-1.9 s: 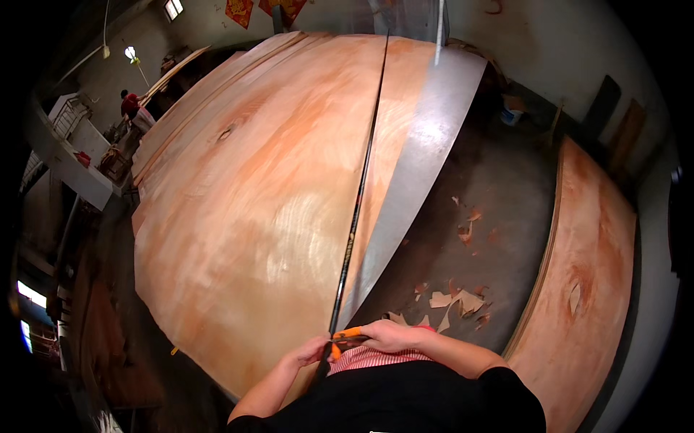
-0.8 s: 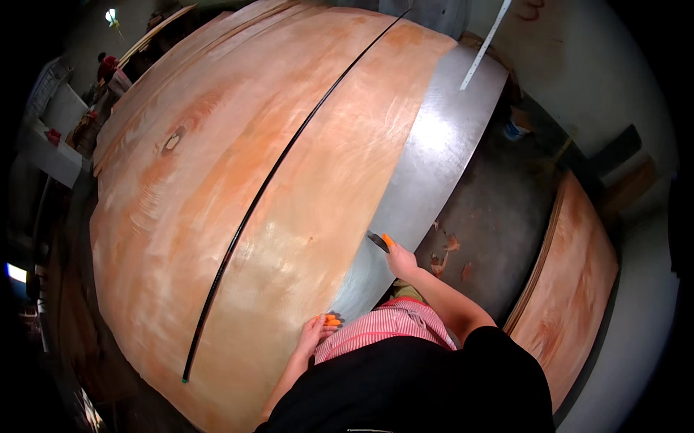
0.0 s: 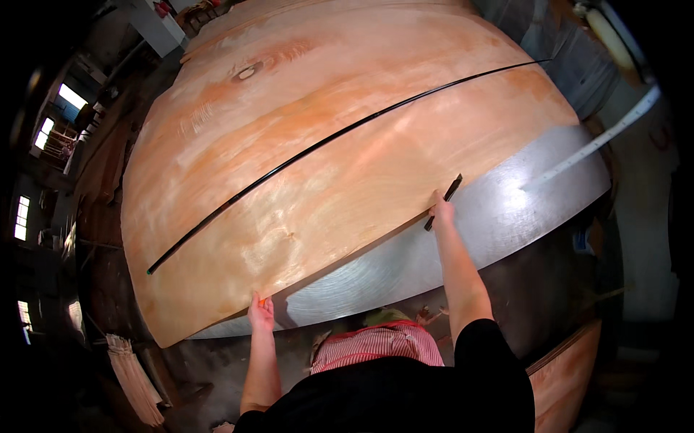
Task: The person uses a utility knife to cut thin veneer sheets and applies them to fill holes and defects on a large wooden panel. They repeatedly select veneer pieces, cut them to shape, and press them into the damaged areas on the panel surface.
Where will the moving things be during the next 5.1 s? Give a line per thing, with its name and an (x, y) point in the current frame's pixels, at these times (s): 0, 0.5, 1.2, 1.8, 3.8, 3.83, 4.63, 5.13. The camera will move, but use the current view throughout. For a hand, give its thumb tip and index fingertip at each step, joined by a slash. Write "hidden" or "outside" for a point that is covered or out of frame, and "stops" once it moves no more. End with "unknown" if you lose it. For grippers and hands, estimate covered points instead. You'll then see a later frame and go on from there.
utility knife: (444, 201) (441, 302) (443, 356) (431, 314) (378, 225) (377, 226) (381, 236) (383, 237)
long black rod: (316, 146) (316, 146) (316, 146) (425, 271) (323, 234) (322, 237) (322, 184) (293, 99)
large veneer sheet with knot hole: (304, 146) (346, 168) (362, 199) (311, 170) stops
left hand: (252, 294)/(258, 292) (253, 348)/(256, 345) (292, 361)/(305, 371) (277, 304)/(294, 301) (238, 268)/(253, 258) (239, 270)/(253, 260) (242, 199)/(253, 199) (292, 227)/(302, 230)
right hand: (438, 189)/(435, 199) (435, 292)/(436, 300) (440, 348)/(433, 351) (426, 312)/(428, 312) (382, 228)/(372, 210) (383, 229)/(373, 211) (388, 238)/(376, 221) (389, 239)/(372, 219)

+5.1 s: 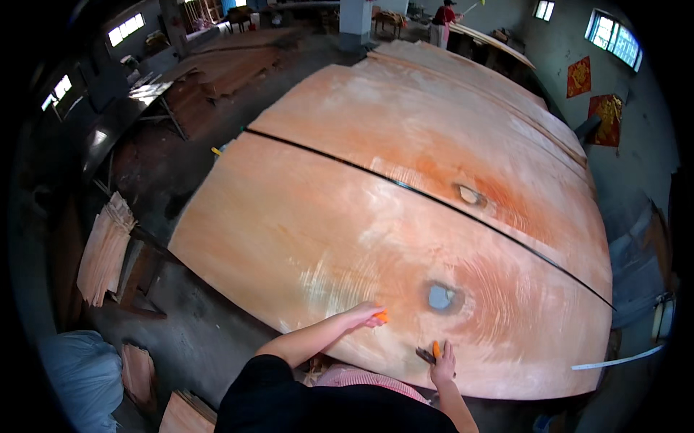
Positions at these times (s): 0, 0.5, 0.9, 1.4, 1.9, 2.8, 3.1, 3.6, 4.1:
utility knife: (433, 360) (430, 354) (412, 368) (334, 353) (292, 274) (253, 230) (214, 247) stops
left hand: (383, 306)/(385, 312) (331, 382)/(334, 384) (299, 420)/(302, 417) (238, 406)/(241, 403) (184, 373)/(188, 373) (176, 213)/(179, 214) (210, 163)/(211, 156) (222, 159)/(220, 159) (220, 157)/(218, 160)
right hand: (435, 364)/(437, 343) (435, 357)/(438, 342) (416, 372)/(416, 360) (340, 358)/(334, 343) (292, 270)/(295, 260) (258, 232)/(264, 216) (218, 249)/(228, 238) stops

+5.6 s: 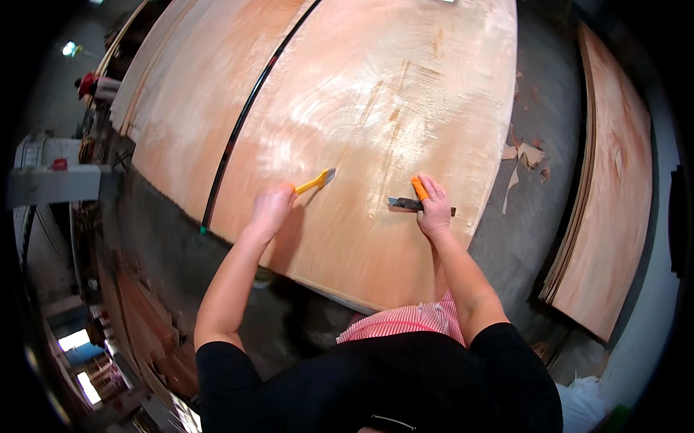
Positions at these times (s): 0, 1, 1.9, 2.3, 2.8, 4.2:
utility knife: (418, 206) (422, 202) (415, 203) (471, 256) hidden (403, 356)
yellow-handled brush: (314, 182) (257, 280) stops
left hand: (295, 196)/(289, 199) (259, 292)/(263, 290) (377, 371)/(377, 369) (407, 409)/(400, 415) (426, 426)/outside outside
right hand: (427, 204)/(420, 185) (428, 203)/(421, 180) (419, 199)/(413, 185) (473, 259)/(460, 257) (463, 296)/(456, 290) (412, 358)/(410, 357)

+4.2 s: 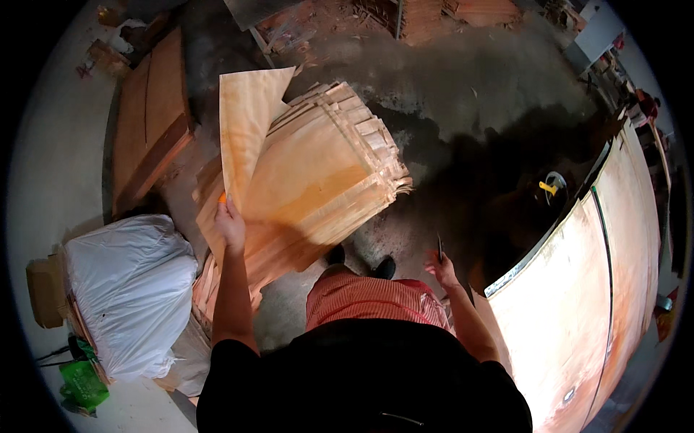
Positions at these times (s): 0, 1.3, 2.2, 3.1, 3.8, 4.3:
utility knife: (440, 250) (312, 116) (535, 67) (395, 205) (401, 229) hidden
small pale veneer sheet: (247, 130) (180, 137) (257, 193) hidden hidden hidden
small rectangular veneer sheet: (304, 184) (248, 146) (325, 112) (288, 199) (289, 202) (316, 240)
left hand: (228, 198)/(229, 197) (196, 201)/(200, 197) (334, 227)/(311, 181) (266, 246)/(259, 227) (279, 229)/(280, 221) (302, 265)/(299, 264)
right hand: (433, 256)/(429, 252) (298, 112)/(304, 124) (520, 35)/(512, 18) (385, 199)/(383, 191) (390, 233)/(387, 230) (398, 269)/(398, 267)

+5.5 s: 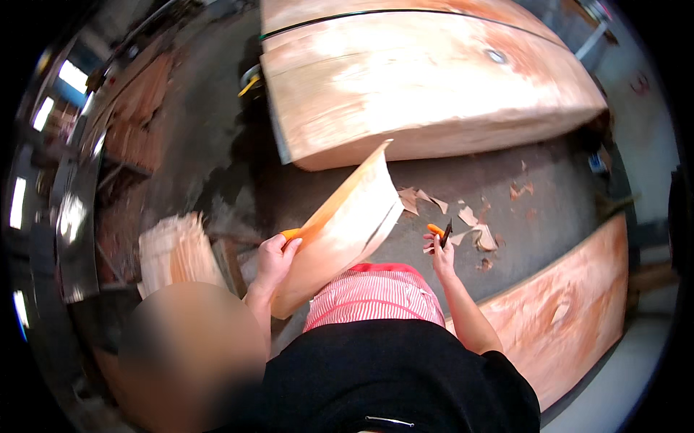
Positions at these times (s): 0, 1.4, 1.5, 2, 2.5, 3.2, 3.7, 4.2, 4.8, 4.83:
utility knife: (445, 238) (561, 164) (564, 159) (554, 109) (525, 70) (517, 69) (509, 70) (499, 68) (501, 86) (503, 86)
small rectangular veneer sheet: (342, 227) (497, 90) (493, 88) (497, 87) (506, 90) (485, 86) stops
left hand: (299, 240)/(297, 236) (476, 62)/(471, 62) (473, 61)/(467, 61) (477, 68)/(474, 67) (490, 59)/(488, 58) (489, 65)/(481, 55) (481, 63)/(469, 54) (474, 60)/(463, 52) (481, 63)/(469, 53) (481, 63)/(469, 53)
right hand: (436, 236)/(431, 230) (559, 160)/(555, 159) (561, 154)/(557, 153) (550, 107)/(546, 106) (522, 73)/(521, 74) (515, 71)/(518, 73) (510, 72)/(509, 76) (507, 71)/(501, 71) (510, 88)/(506, 88) (513, 87)/(508, 88)

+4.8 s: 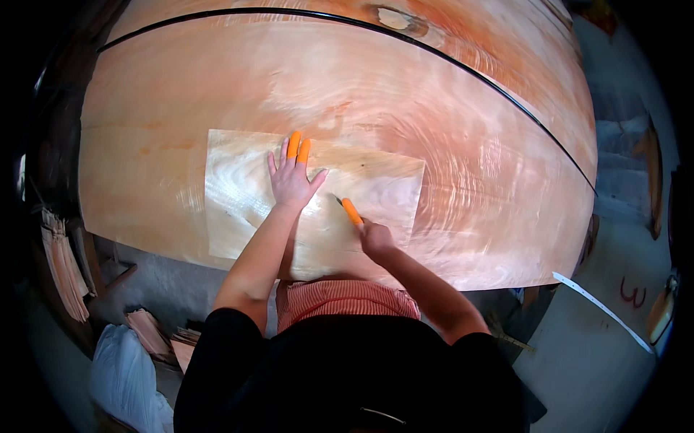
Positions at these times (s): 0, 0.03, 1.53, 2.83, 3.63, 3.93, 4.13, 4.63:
utility knife: (350, 212) (355, 213) (396, 156) (432, 198) (388, 300) (412, 326) (403, 335) (311, 363)
small rectangular veneer sheet: (312, 206) (312, 206) (312, 206) (317, 205) (291, 230) (298, 257) (263, 268) (182, 327)
left hand: (322, 169)/(308, 142) (323, 169)/(308, 141) (339, 175)/(342, 150) (346, 174)/(353, 152) (265, 164)/(273, 146) (235, 217)/(243, 209) (203, 263)/(210, 256) (164, 353)/(163, 351)
right hand: (361, 227)/(358, 219) (369, 228)/(365, 221) (413, 164)/(406, 160) (420, 196)/(422, 196) (385, 293)/(390, 287) (400, 316)/(409, 315) (388, 327)/(399, 324) (299, 357)/(302, 357)

